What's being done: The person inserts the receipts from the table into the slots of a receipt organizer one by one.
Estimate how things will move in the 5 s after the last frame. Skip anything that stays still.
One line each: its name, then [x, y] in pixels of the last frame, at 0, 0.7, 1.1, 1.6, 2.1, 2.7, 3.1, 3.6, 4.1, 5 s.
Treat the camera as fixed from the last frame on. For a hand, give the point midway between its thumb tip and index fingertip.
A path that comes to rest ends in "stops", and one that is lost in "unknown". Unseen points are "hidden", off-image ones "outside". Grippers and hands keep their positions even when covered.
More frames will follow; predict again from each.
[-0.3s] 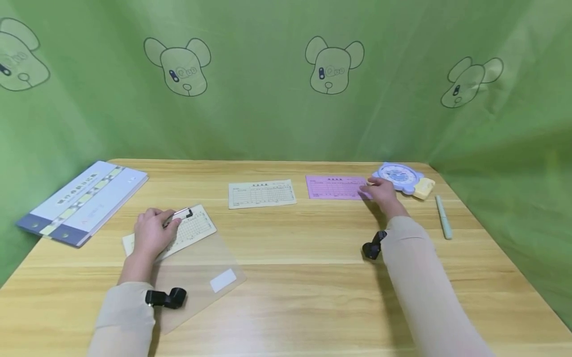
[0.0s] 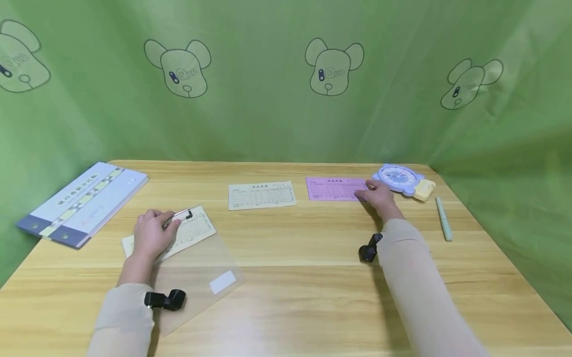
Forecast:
pink receipt: [339, 189] [339, 188] [340, 189] [342, 191] [341, 196] [340, 179] [294, 183] [239, 217] [206, 241] [182, 241]
right hand: [375, 186] [371, 187] [373, 189] [377, 191] [379, 195] [378, 186] [340, 187] [287, 204] [254, 222] [226, 232]

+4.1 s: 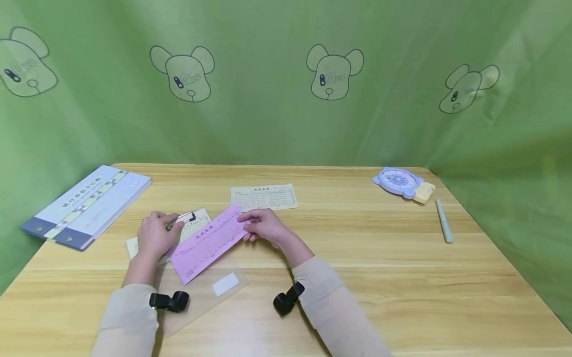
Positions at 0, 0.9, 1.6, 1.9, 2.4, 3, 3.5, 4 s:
pink receipt: [209, 243] [185, 243] [181, 241] [175, 237] stops
right hand: [256, 224] [228, 233] [227, 231] [225, 229] [224, 227] [238, 223] [285, 188] [306, 187]

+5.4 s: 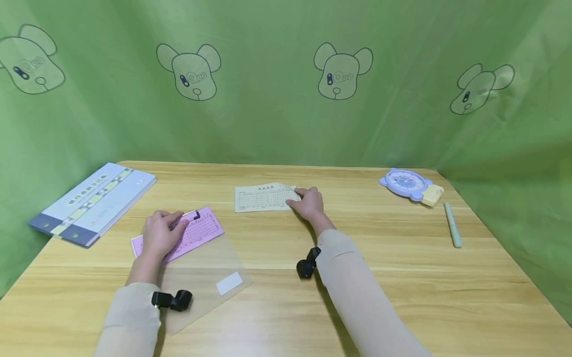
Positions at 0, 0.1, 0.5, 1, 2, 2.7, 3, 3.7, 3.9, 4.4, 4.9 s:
pale green receipt: [267, 197] [267, 197] [271, 198] [272, 197] [231, 223] [216, 236] [204, 239] [191, 242] [189, 241] [186, 239] [179, 235]
right hand: [305, 194] [305, 195] [308, 194] [312, 199] [278, 209] [263, 219] [251, 223] [234, 230] [233, 230] [232, 229] [228, 225]

